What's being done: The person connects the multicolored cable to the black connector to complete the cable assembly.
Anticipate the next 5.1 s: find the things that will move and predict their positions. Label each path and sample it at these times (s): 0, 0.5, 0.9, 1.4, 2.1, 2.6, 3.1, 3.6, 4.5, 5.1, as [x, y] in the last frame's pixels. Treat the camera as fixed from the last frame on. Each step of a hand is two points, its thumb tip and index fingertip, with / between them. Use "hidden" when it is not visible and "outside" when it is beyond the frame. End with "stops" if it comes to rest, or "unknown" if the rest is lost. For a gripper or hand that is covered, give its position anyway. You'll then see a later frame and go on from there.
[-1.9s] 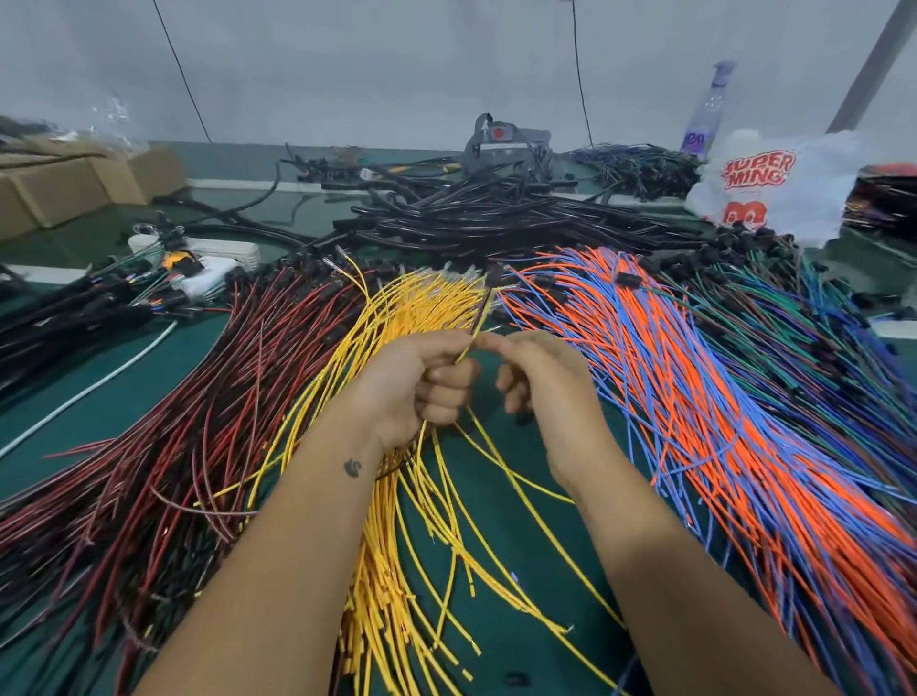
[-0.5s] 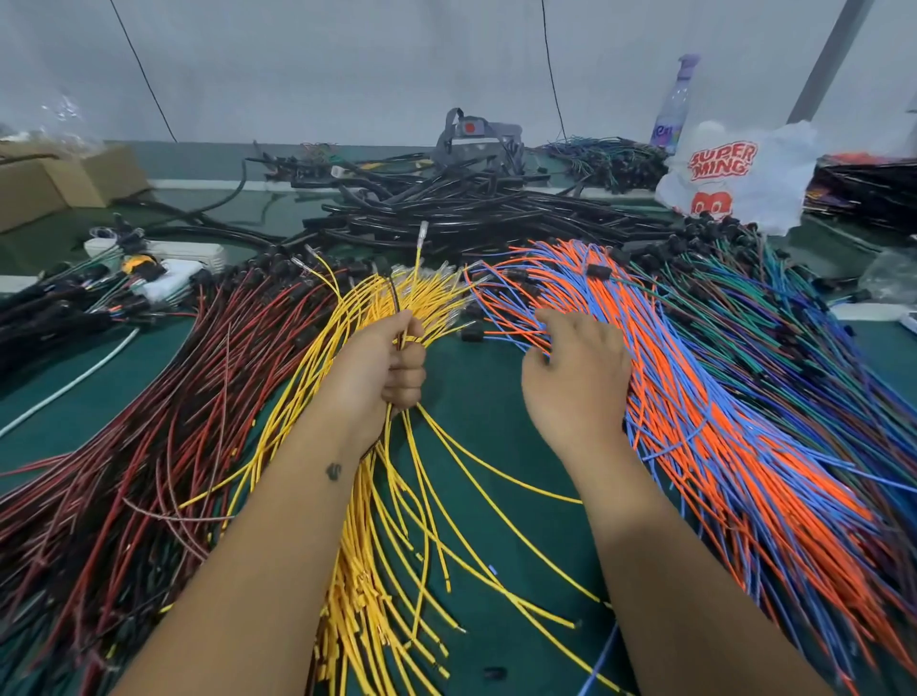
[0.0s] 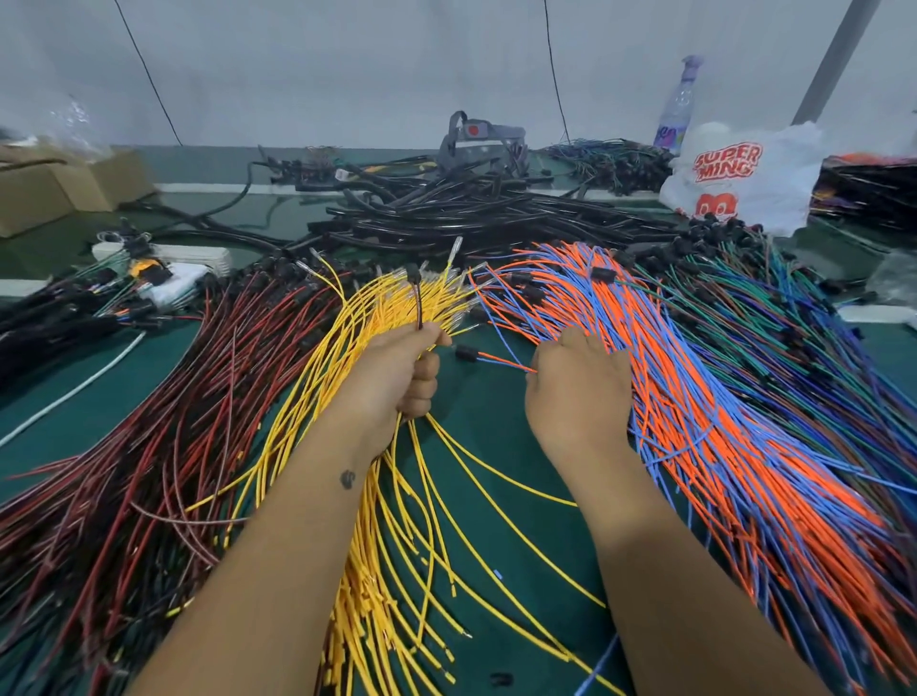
multicolored wire bundle with connectors: [411, 419] [424, 407] [439, 389] [462, 386] [326, 383] [373, 320] [331, 447] [558, 456] [551, 487] [549, 487]
left hand: [433, 326]/[445, 345] [445, 318]/[465, 345] [462, 323]/[481, 347] [482, 338]/[481, 370] [354, 268]/[353, 291] [332, 146]/[334, 162] [353, 226]/[348, 263] [531, 335]/[552, 359] [536, 344]/[551, 375] [532, 344]/[546, 376]
right hand: [539, 368]/[536, 358] [497, 334]/[499, 342] [486, 340]/[495, 341] [478, 343]/[493, 346] [492, 358]/[505, 357] [317, 359]/[296, 356] [370, 554]/[394, 545] [600, 403]/[613, 448] [882, 358]/[866, 357] [761, 368]/[757, 366]

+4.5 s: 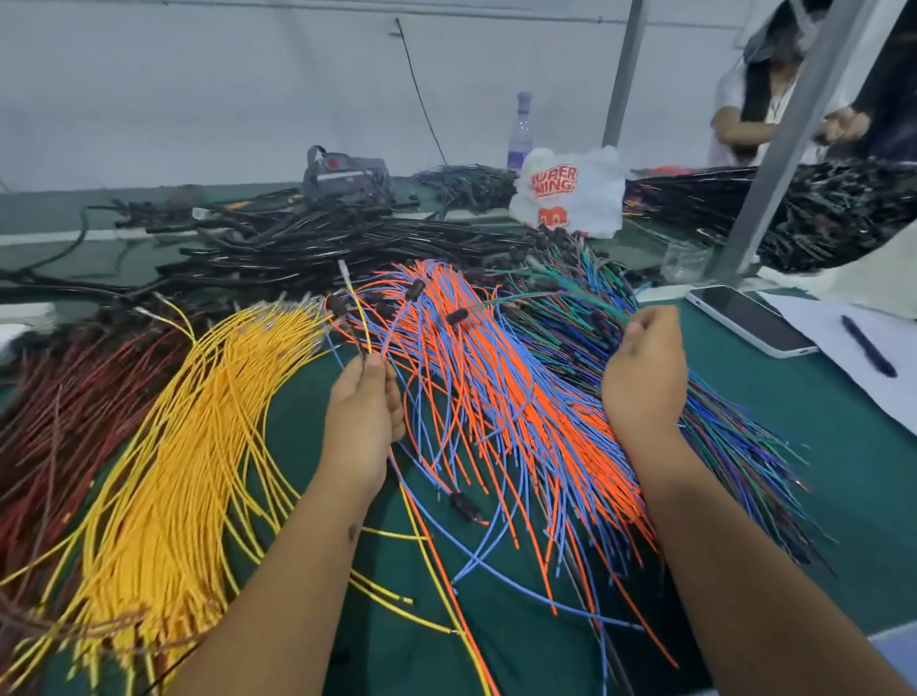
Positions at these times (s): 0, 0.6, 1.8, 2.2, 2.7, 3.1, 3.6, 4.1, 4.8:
multicolored wire bundle with connectors: [400, 481] [399, 482] [251, 470] [273, 467] [277, 474] [261, 470] [274, 478] [268, 499] [279, 476]
left hand: [373, 355]/[387, 381] [370, 356]/[383, 382] [271, 295]/[277, 312] [240, 354]/[265, 359] [265, 355]/[280, 350] [230, 351]/[257, 353] [306, 359]/[324, 383] [296, 366]/[302, 395] [314, 369]/[331, 386]
right hand: [640, 327]/[632, 327] [568, 348]/[569, 346] [346, 233]/[323, 233] [295, 378]/[282, 379] [263, 385]/[273, 399] [264, 376]/[264, 424] [321, 352]/[341, 371] [306, 362]/[311, 375] [331, 345]/[336, 342]

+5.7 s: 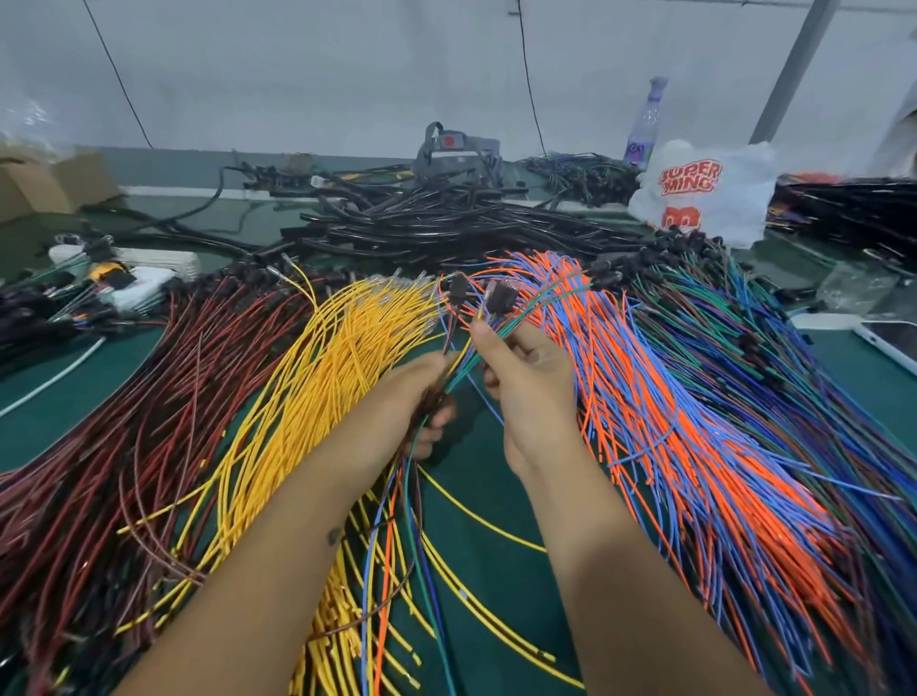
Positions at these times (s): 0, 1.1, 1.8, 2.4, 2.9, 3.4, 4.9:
multicolored wire bundle with connectors: [404, 459] [463, 347] [546, 294] [558, 295] [568, 296] [529, 313] [541, 288]
left hand: [450, 358]/[479, 374] [385, 378]/[382, 398] [446, 380]/[456, 401] [398, 369]/[414, 390] [373, 347]/[394, 353] [307, 293]/[379, 297] [370, 256]/[388, 252]
right hand: [475, 325]/[481, 343] [634, 309]/[625, 336] [457, 349]/[453, 373] [467, 334]/[477, 348] [446, 350]/[440, 355] [402, 361]/[401, 363] [427, 354]/[423, 359]

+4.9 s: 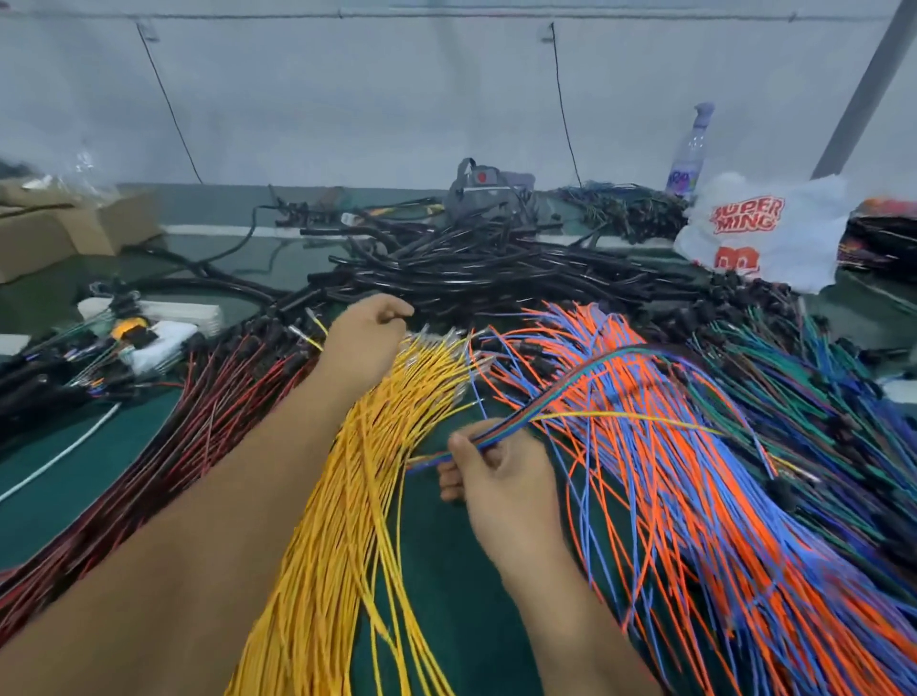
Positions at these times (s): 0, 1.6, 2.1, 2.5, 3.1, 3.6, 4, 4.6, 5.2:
multicolored wire bundle with connectors: [587, 367] [579, 363] [595, 358] [589, 360] [619, 359] [586, 357] [587, 369] [609, 360] [613, 361]
black plastic sleeve tube: [394, 294] [319, 323] [311, 370] [214, 475] [245, 478] [250, 463] [243, 462] [253, 469] [259, 480]
left hand: [395, 317]/[415, 312] [382, 340]/[364, 344] [410, 398]/[399, 382] [391, 389]/[392, 377] [431, 423]/[444, 438] [442, 431]/[449, 406] [441, 440]/[444, 426] [439, 427]/[445, 410] [442, 426]/[458, 418]
right hand: [454, 437]/[451, 447] [455, 424]/[452, 435] [465, 419]/[459, 431] [467, 415]/[462, 425] [509, 394]/[500, 400] [475, 402]/[461, 418] [447, 431]/[437, 429] [468, 423]/[464, 417] [472, 417]/[475, 407]

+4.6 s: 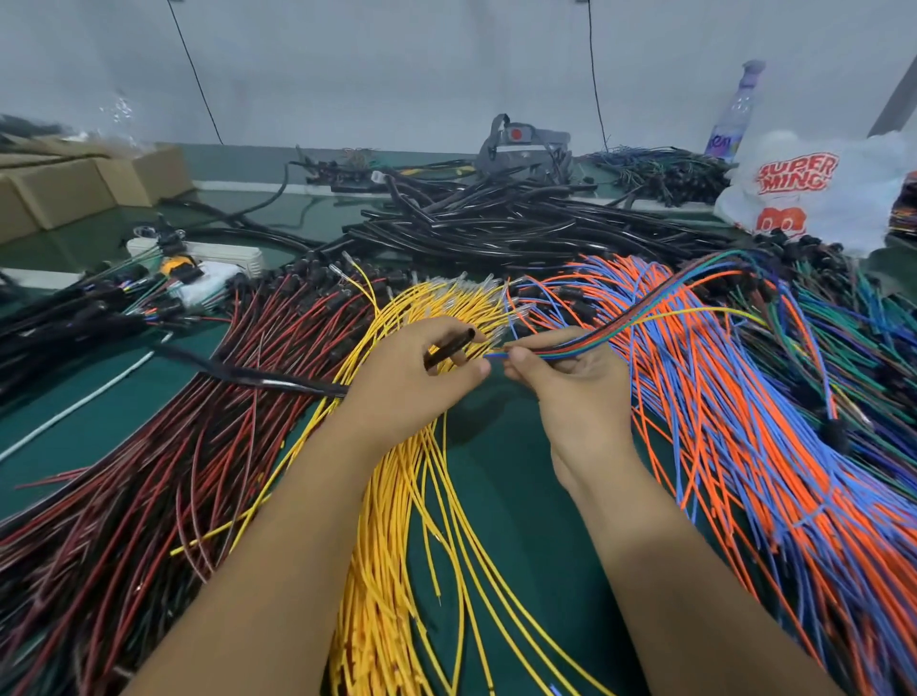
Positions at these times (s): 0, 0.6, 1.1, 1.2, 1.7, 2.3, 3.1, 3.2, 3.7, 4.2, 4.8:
multicolored wire bundle with connectors: [662, 290] [666, 292] [651, 288] [648, 287] [660, 289] [640, 295] [625, 288] [619, 288] [604, 321] [570, 334] [550, 347]
left hand: [486, 356]/[491, 341] [488, 356]/[504, 349] [479, 359]/[493, 334] [484, 365]/[497, 335] [498, 369]/[509, 345] [493, 365]/[497, 346] [493, 358]/[492, 361] [492, 359]/[491, 356] [491, 354]/[495, 347] [494, 351]/[488, 342] [495, 356]/[493, 353]
right hand: [512, 355]/[510, 347] [517, 349]/[520, 340] [509, 355]/[507, 348] [506, 354]/[504, 349] [508, 350]/[512, 342] [510, 332]/[502, 339] [550, 314]/[569, 341] [550, 315]/[566, 337] [537, 314]/[532, 319] [522, 328]/[516, 329] [632, 317]/[610, 326]

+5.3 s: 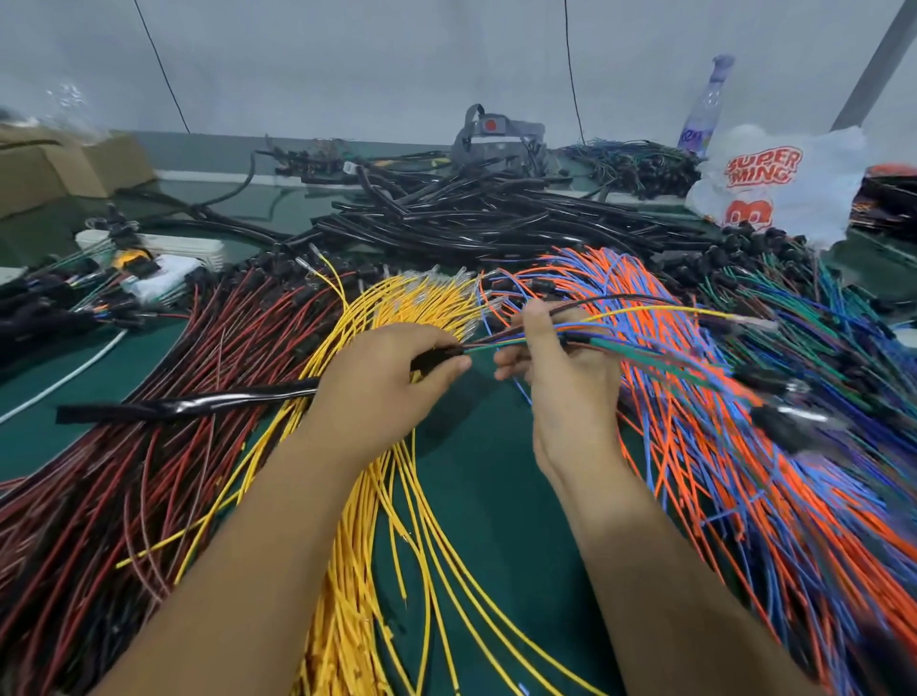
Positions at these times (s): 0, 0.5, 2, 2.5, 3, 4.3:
multicolored wire bundle with connectors: [480, 346] [439, 331] [427, 379] [389, 371] [389, 392] [253, 415]
black plastic sleeve tube: [264, 393] [253, 397] [287, 398] [239, 412] [249, 410] [201, 436]
left hand: [465, 355]/[461, 344] [455, 335]/[459, 327] [481, 378]/[483, 362] [454, 350]/[428, 363] [452, 373]/[416, 394] [407, 346]/[386, 376]
right hand: [528, 301]/[510, 327] [559, 293]/[529, 315] [483, 321]/[458, 350] [539, 299]/[518, 301] [568, 308]/[563, 343] [494, 322]/[475, 369]

